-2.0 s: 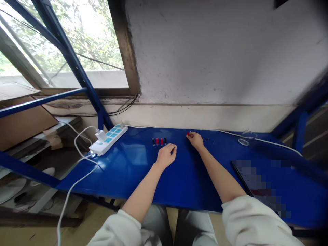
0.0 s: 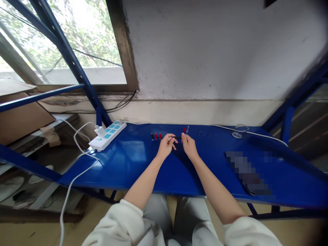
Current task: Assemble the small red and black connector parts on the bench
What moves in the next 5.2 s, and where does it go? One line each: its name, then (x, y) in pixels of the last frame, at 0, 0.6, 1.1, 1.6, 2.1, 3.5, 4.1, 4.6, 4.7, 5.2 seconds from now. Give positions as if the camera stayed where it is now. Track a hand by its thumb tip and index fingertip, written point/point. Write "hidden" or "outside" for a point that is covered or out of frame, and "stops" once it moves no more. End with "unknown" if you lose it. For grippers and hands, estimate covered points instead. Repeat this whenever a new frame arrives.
small black connector: (175, 137) (173, 139) (169, 136) (166, 134) (180, 136) (184, 132) stops
small red connector: (160, 137) (160, 137) (160, 137) (160, 137) (160, 137) (160, 137) (167, 137) (174, 138) (174, 138) (172, 136)
clear plastic sleeve: hidden hidden (177, 138) (180, 135) (188, 136) (188, 134) (188, 131) stops
left hand: (175, 138)/(175, 137) (170, 136)/(172, 144) (171, 134)/(173, 135) (170, 134)/(170, 135) (181, 138)/(182, 136) (172, 139)/(167, 128) (162, 137)/(161, 132) (173, 138)/(173, 136) (173, 137)/(174, 136) (169, 134)/(170, 137)
right hand: (183, 134)/(183, 142) (181, 136)/(181, 144) (178, 139)/(177, 138) (183, 139)/(182, 139) (188, 137)/(189, 137) (188, 139)/(190, 139) (180, 138)/(182, 144) (181, 134)/(180, 143) (181, 134)/(180, 143) (177, 137)/(176, 138)

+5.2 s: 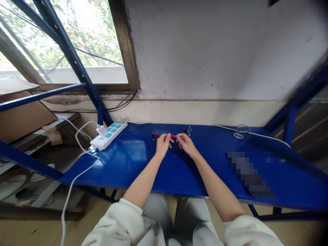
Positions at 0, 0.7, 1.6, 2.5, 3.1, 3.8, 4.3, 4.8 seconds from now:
small red connector: (173, 136) (169, 135) (181, 136) (186, 134) stops
small red connector: (157, 135) (157, 135) (157, 135) (157, 135) (162, 136) (168, 137) (174, 138) (173, 137)
clear plastic sleeve: (177, 137) (176, 138) (190, 136) stops
left hand: (170, 134)/(171, 137) (170, 134)/(170, 135) (183, 138)/(182, 139) (185, 137)/(183, 136) (163, 137)/(157, 128) (166, 136)/(168, 135) (173, 137)/(173, 136) (171, 134)/(171, 135)
right hand: (178, 136)/(177, 137) (180, 140)/(179, 140) (190, 138)/(190, 138) (190, 138)/(191, 139) (183, 139)/(185, 144) (179, 138)/(180, 143) (179, 136)/(179, 143) (177, 139)/(176, 138)

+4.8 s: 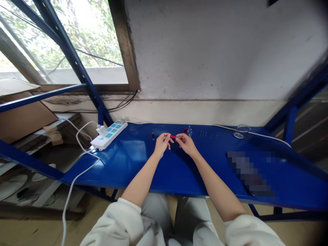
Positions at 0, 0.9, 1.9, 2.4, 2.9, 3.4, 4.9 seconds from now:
small red connector: (173, 137) (166, 135) (185, 136) stops
small black connector: (153, 136) (153, 136) (153, 136) (153, 136) (158, 135) (163, 135) (166, 137)
clear plastic sleeve: (177, 138) (176, 140) (191, 138) stops
left hand: (170, 134)/(171, 135) (170, 135)/(169, 136) (186, 139)/(185, 139) (179, 134)/(178, 131) (155, 134)/(150, 129) (162, 135)/(162, 134) (165, 134)/(165, 142)
right hand: (177, 139)/(176, 137) (180, 144)/(180, 144) (190, 142)/(191, 142) (191, 143)/(192, 143) (176, 144)/(181, 150) (175, 140)/(175, 143) (175, 139)/(174, 142)

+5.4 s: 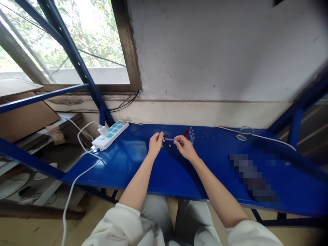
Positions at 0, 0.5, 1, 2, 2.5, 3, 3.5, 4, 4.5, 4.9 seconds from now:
small black connector: (163, 139) (171, 137) (185, 144) (184, 142) (185, 143) (173, 138) (165, 136) (166, 137) (168, 137) (171, 142)
clear plastic sleeve: (170, 139) (176, 138) (191, 147) (193, 145) (192, 144) (192, 142) (175, 138) (175, 140) (176, 143) (177, 143)
left hand: (163, 133)/(163, 140) (173, 137)/(173, 138) (188, 147)/(187, 145) (186, 146)/(185, 141) (185, 144)/(187, 141) (176, 139)/(175, 138) (168, 136)/(167, 136) (168, 137)/(168, 136) (171, 138)/(169, 137) (174, 142)/(173, 140)
right hand: (176, 141)/(174, 140) (180, 141)/(180, 140) (191, 151)/(191, 151) (193, 148)/(193, 148) (193, 147)/(193, 147) (191, 145)/(191, 145) (176, 144)/(177, 145) (177, 146)/(178, 147) stops

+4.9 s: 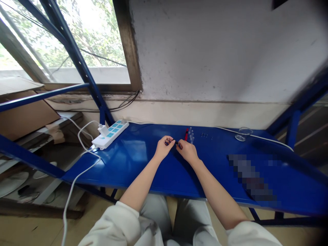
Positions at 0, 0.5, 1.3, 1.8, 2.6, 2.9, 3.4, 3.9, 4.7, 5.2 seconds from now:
small black connector: (171, 141) (171, 142) (150, 137) (149, 137) hidden hidden (153, 136) stops
left hand: (174, 141)/(173, 140) (175, 142)/(174, 141) (151, 139)/(150, 140) (151, 140)/(149, 139) (166, 136)/(172, 132) (166, 131)/(167, 133) (154, 139)/(153, 139) (153, 140)/(150, 141) (151, 142)/(146, 139) (160, 140)/(160, 138)
right hand: (178, 146)/(179, 147) (177, 145)/(178, 147) (175, 146)/(173, 143) (178, 142)/(176, 141) (187, 142)/(185, 142) (186, 143)/(183, 144) (183, 146)/(181, 146) stops

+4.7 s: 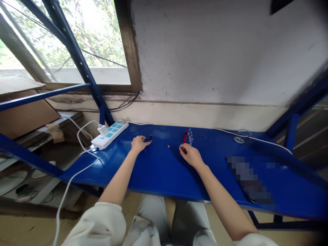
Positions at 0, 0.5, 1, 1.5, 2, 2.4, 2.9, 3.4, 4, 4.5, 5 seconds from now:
small red connector: (185, 140) (185, 140) (185, 140) (185, 139) (177, 143) (178, 143) (176, 141) (176, 140) (180, 144) (178, 145) (160, 135)
clear plastic sleeve: (191, 139) (191, 139) (191, 139) (191, 139) (191, 141) (187, 140) (180, 142) (180, 142) hidden hidden hidden
left hand: (150, 142)/(145, 139) (159, 141)/(159, 139) (182, 145)/(187, 136) (183, 141)/(184, 140) (176, 143)/(174, 142) (175, 143)/(174, 142) (173, 141)/(171, 141) (172, 140)/(171, 140) (177, 146)/(181, 139) (177, 145)/(178, 145) (161, 134)/(161, 133)
right hand: (182, 149)/(179, 149) (182, 148)/(180, 148) (193, 147)/(194, 148) (192, 146)/(193, 146) (191, 144)/(192, 144) (186, 143)/(187, 144) (180, 145)/(181, 147) (180, 146)/(181, 148) (181, 146)/(182, 147) (180, 147)/(179, 148) (178, 148)/(176, 146)

